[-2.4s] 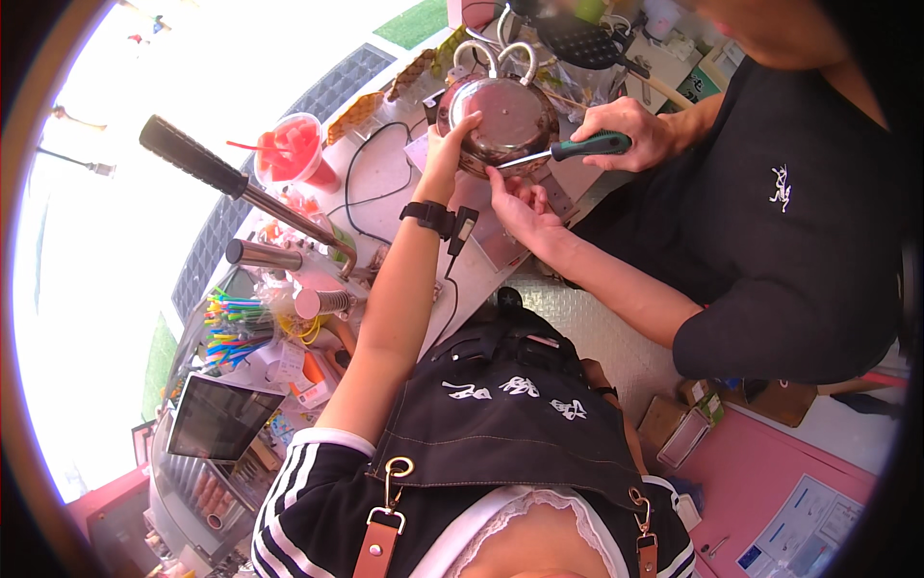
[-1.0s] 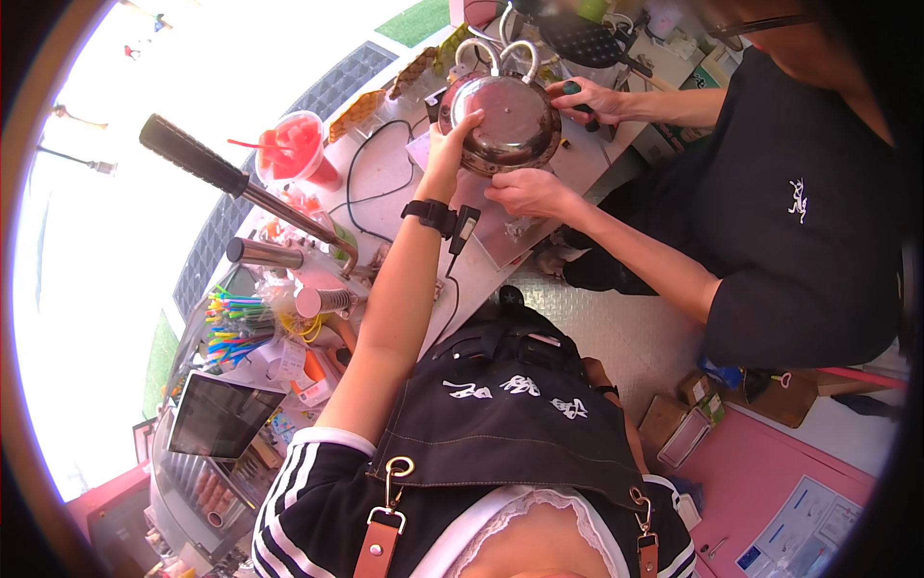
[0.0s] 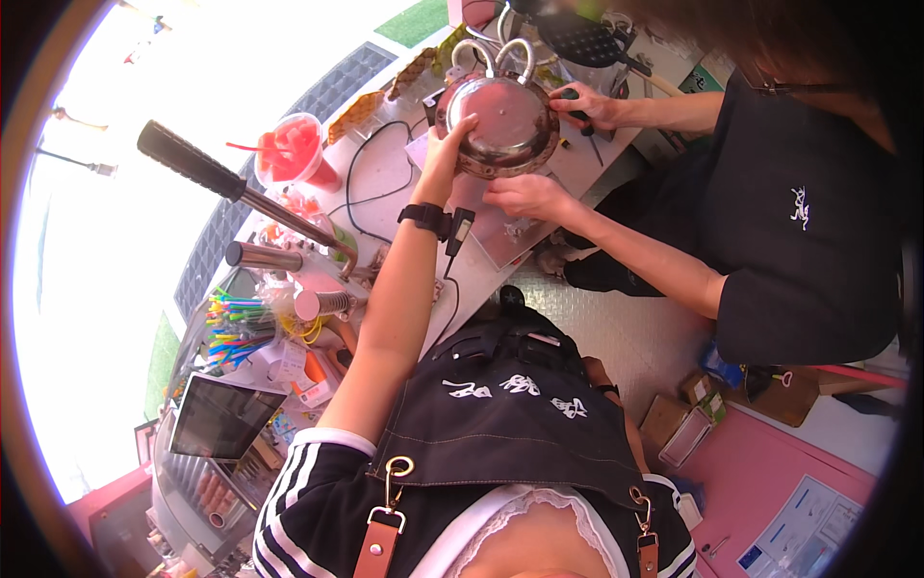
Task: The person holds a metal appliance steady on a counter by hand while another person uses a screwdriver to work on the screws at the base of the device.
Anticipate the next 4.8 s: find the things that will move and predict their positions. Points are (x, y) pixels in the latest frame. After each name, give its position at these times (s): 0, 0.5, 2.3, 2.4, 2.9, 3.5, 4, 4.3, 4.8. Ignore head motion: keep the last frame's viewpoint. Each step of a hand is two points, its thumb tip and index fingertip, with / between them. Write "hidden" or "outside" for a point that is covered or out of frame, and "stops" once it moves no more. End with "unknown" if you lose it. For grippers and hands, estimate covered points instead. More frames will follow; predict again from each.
right hand: (571, 360)/(572, 362) (570, 361)/(572, 362) (571, 359)/(572, 361) (571, 359)/(571, 361) (571, 359)/(572, 361) (572, 360)/(573, 362) (576, 359)/(574, 360) (585, 353)/(579, 354) (595, 275)/(591, 266)

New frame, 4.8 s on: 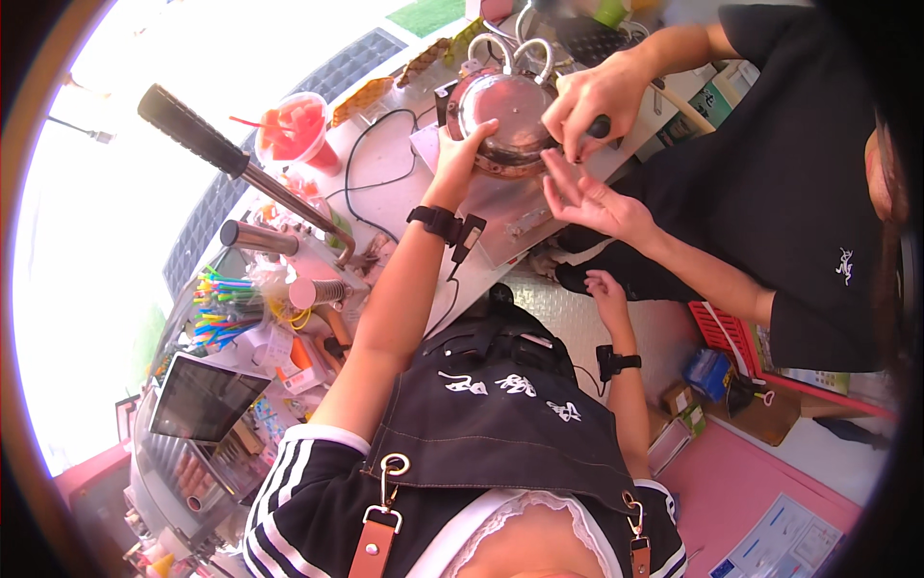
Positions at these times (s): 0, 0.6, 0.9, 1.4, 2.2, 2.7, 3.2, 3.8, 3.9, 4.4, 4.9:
right hand: (591, 281)/(588, 273) (572, 228)/(571, 226) (570, 225)/(564, 224) (565, 234)/(558, 229) (556, 251)/(552, 245) (556, 259)/(552, 253) (554, 265)/(550, 259) stops

